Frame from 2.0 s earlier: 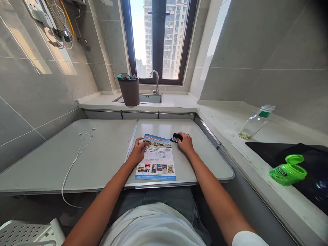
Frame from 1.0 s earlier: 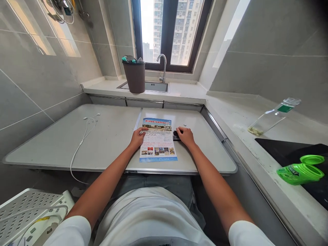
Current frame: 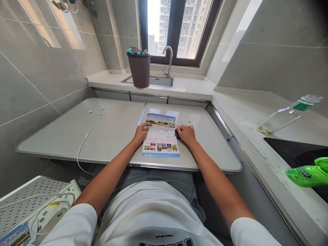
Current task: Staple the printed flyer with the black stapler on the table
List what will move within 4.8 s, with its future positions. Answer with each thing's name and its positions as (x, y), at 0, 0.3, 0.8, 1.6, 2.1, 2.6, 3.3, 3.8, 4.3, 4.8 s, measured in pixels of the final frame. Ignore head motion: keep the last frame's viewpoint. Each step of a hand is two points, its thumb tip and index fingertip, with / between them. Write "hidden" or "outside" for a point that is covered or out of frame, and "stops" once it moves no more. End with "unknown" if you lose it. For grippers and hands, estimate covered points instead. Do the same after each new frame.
printed flyer: (161, 135) (161, 135) (161, 136) (162, 137) (162, 139) (170, 141) (192, 144) (192, 144) (173, 144) (154, 142)
black stapler: (178, 133) (177, 133) (176, 133) (181, 133) (173, 125) (161, 133) (185, 137) (185, 137) (169, 137) (149, 135)
left hand: (150, 128)/(152, 125) (150, 128)/(152, 125) (149, 129)/(152, 126) (150, 131)/(153, 129) (149, 129)/(150, 127) (142, 128)/(145, 126) (143, 128)/(146, 128) (144, 129)/(147, 128) (137, 124)/(137, 124) (133, 124)/(131, 124)
right hand: (178, 126)/(179, 134) (177, 127)/(179, 135) (177, 129)/(177, 133) (178, 133)/(179, 131) (175, 128)/(174, 125) (162, 134)/(162, 131) (205, 127)/(204, 132) (193, 126)/(193, 124) (166, 127)/(167, 122) (153, 123)/(151, 118)

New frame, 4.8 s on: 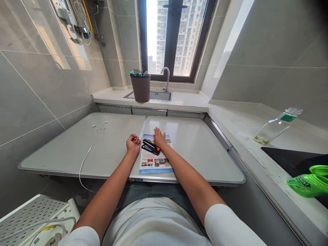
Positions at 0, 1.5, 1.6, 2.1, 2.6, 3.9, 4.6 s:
printed flyer: (156, 154) (165, 154) (169, 155) (171, 156) stops
black stapler: (151, 147) (158, 146) (162, 146) (167, 145) stops
left hand: (136, 137)/(134, 137) (147, 139)/(147, 138) (151, 142)/(151, 139) (159, 151)/(161, 145) (158, 151)/(161, 148) (159, 149)/(159, 147) (159, 144)/(158, 143)
right hand: (155, 135)/(152, 131) (160, 151)/(163, 149) (165, 151)/(165, 147) (170, 147)/(168, 142) (170, 148)/(168, 142) (177, 137)/(179, 147) (170, 149)/(167, 145)

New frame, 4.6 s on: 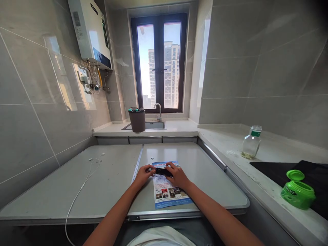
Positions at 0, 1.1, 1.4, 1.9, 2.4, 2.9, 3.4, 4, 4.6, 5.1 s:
small strip of staples: (152, 158) (152, 158) (152, 158) (152, 158) (152, 158) (152, 158) (152, 158) (152, 158) (151, 163) (150, 168)
left hand: (156, 171)/(156, 170) (157, 170)/(157, 175) (159, 178)/(160, 179) (160, 178)/(156, 173) (160, 178)/(156, 175) (156, 169)/(154, 172) (152, 165)/(153, 173) (147, 162)/(148, 163) stops
right hand: (167, 175)/(164, 171) (172, 169)/(168, 165) (165, 175)/(166, 172) (163, 181)/(160, 176) (163, 181)/(158, 180) (182, 154)/(181, 156) (187, 158)/(187, 156) (166, 176)/(165, 172) stops

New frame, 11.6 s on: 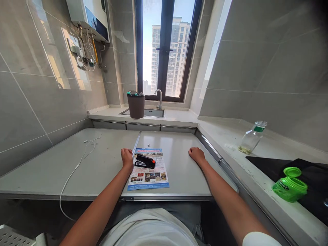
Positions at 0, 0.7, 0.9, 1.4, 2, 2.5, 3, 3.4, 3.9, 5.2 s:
printed flyer: (149, 168) (149, 168) (149, 168) (149, 168) (167, 167) stops
black stapler: (145, 161) (145, 161) (145, 161) (144, 160) (162, 159) (163, 158) (164, 159) (163, 158) stops
left hand: (128, 150)/(128, 150) (130, 147)/(130, 150) (132, 147)/(131, 151) (135, 147)/(132, 153) (154, 161)/(153, 158) (154, 163)/(157, 160) (154, 163)/(156, 160) (154, 163)/(156, 159) (153, 156)/(154, 155) (146, 148)/(149, 146)
right hand: (191, 150)/(191, 152) (191, 150)/(190, 153) (182, 150)/(183, 153) (144, 165)/(144, 160) (163, 163)/(162, 158) (164, 162)/(162, 155) (172, 158)/(167, 155) (172, 158)/(168, 155) (163, 161)/(163, 157) (164, 160)/(163, 156)

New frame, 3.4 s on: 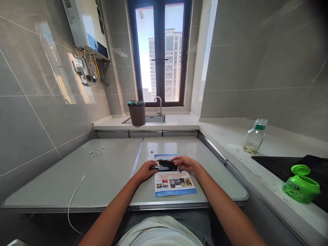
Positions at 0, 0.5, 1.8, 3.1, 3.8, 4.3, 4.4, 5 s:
left hand: (158, 171)/(160, 167) (157, 164)/(158, 163) (148, 157)/(151, 154) (156, 169)/(159, 167) (152, 159)/(151, 165) (153, 154)/(155, 151) (153, 155)/(155, 156) (149, 159)/(152, 159)
right hand: (175, 165)/(172, 161) (167, 168)/(166, 164) (168, 168)/(167, 163) (160, 171)/(156, 173) (190, 152)/(190, 152) (189, 157)/(189, 158) stops

